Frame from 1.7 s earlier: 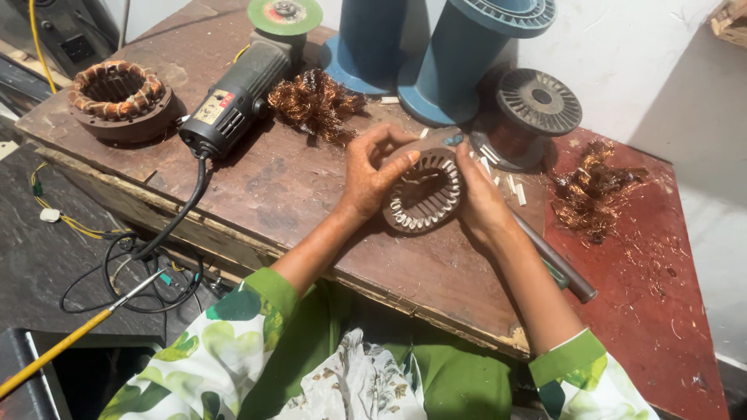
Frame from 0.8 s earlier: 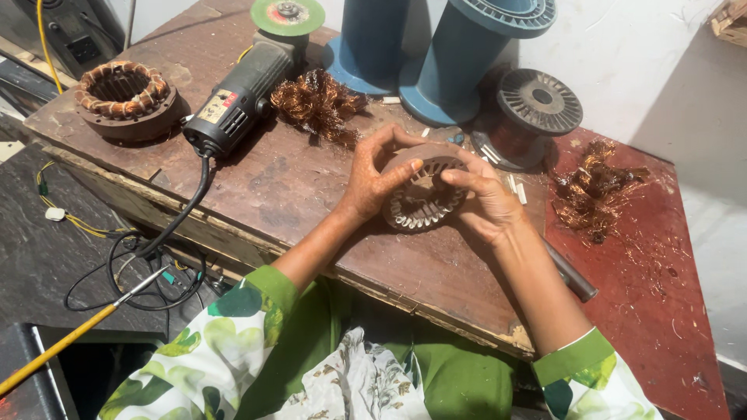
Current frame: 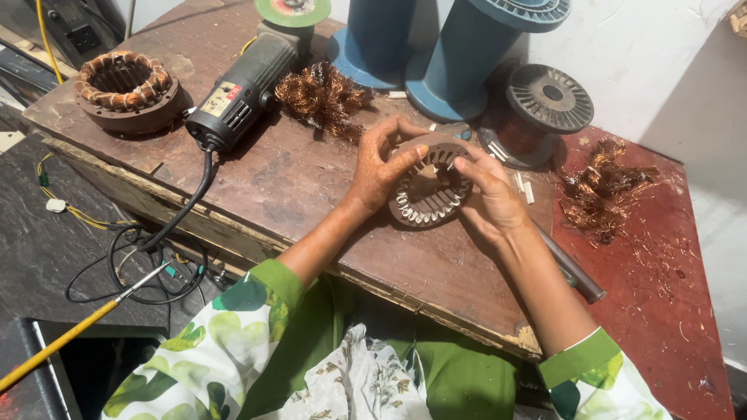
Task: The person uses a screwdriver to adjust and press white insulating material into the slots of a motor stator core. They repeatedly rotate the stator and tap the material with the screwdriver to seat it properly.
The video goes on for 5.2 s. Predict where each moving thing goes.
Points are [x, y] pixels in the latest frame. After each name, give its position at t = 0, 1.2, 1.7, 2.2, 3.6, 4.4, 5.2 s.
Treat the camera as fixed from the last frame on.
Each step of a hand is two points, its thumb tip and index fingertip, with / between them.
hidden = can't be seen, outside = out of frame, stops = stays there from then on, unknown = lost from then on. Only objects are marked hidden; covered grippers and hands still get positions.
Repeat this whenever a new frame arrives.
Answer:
stator core with white slot insulation: [430, 183] [432, 183] [431, 182] [435, 181] [434, 183] [419, 163] [423, 166]
green-handled screwdriver: [566, 273] [566, 273] [566, 273] [566, 273] [566, 273] [488, 224] [521, 175]
left hand: [423, 149]/[421, 140] [423, 145]/[422, 139] [422, 149]/[422, 141] [425, 147]/[426, 139] [426, 144]/[425, 137] [408, 124]/[411, 116] [412, 129]/[415, 119]
right hand: [456, 161]/[439, 141] [459, 164]/[443, 141] [453, 168]/[441, 140] [462, 170]/[444, 138] [482, 143]/[477, 121] [490, 223]/[491, 209] [529, 164]/[526, 159]

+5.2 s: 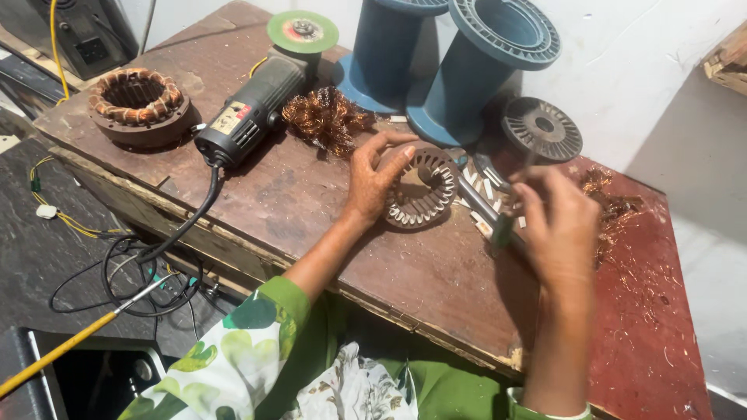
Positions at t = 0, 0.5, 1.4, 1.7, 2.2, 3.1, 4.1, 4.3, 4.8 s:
green-handled screwdriver: [515, 201] [580, 211] [610, 207] [620, 198] [513, 174] [500, 186] [600, 212] [487, 193] [501, 198]
right hand: [521, 189]/[519, 185] [540, 201]/[538, 200] [553, 173]/[546, 172] [572, 179]/[572, 179] [484, 152]/[480, 154] [472, 168]/[470, 170] [554, 171]/[546, 168] [451, 177]/[447, 176] [458, 184]/[454, 183]

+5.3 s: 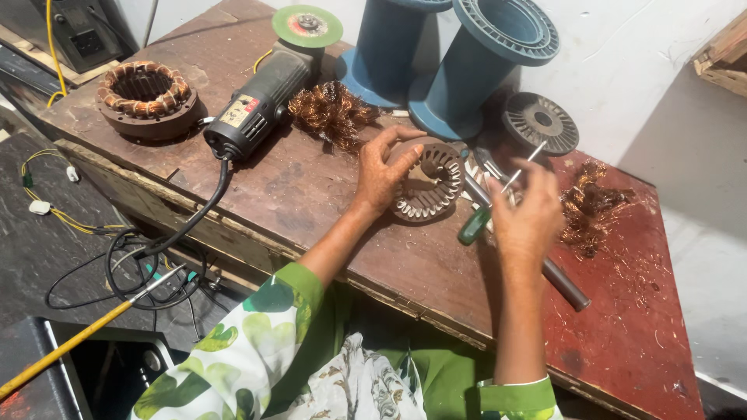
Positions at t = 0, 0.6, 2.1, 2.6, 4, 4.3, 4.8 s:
green-handled screwdriver: [504, 190] [508, 182] [532, 206] stops
left hand: [420, 146]/[421, 137] [420, 147]/[422, 138] [417, 144]/[421, 137] [417, 151]/[422, 143] [417, 154]/[424, 146] [427, 159]/[425, 140] [454, 187]/[435, 131]
right hand: [484, 185]/[512, 169] [440, 168]/[452, 142] [451, 165]/[442, 151] [449, 174]/[446, 160] [443, 184]/[452, 166] [443, 190]/[445, 152] [443, 192]/[453, 148]

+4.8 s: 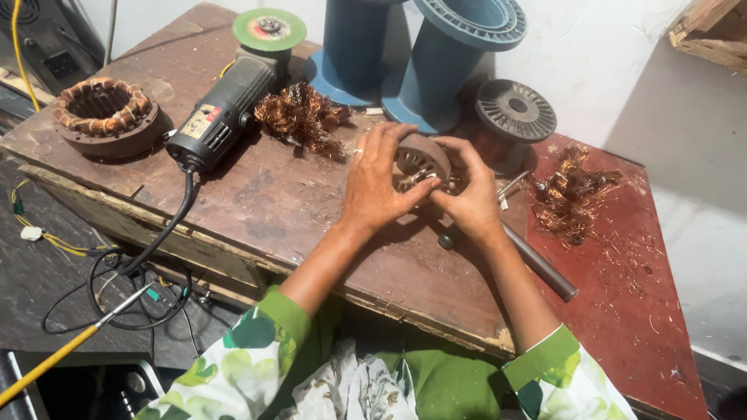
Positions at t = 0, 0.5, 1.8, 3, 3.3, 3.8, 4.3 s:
left hand: [436, 182]/[412, 126] [411, 178]/[404, 132] [421, 177]/[410, 131] [425, 180]/[419, 134] [419, 179]/[417, 137] [414, 166]/[415, 145] [435, 185]/[415, 130]
right hand: [427, 187]/[433, 142] [417, 190]/[427, 141] [421, 183]/[431, 141] [457, 152]/[440, 155] [456, 153]/[439, 148] [444, 155]/[437, 155] [466, 146]/[445, 155]

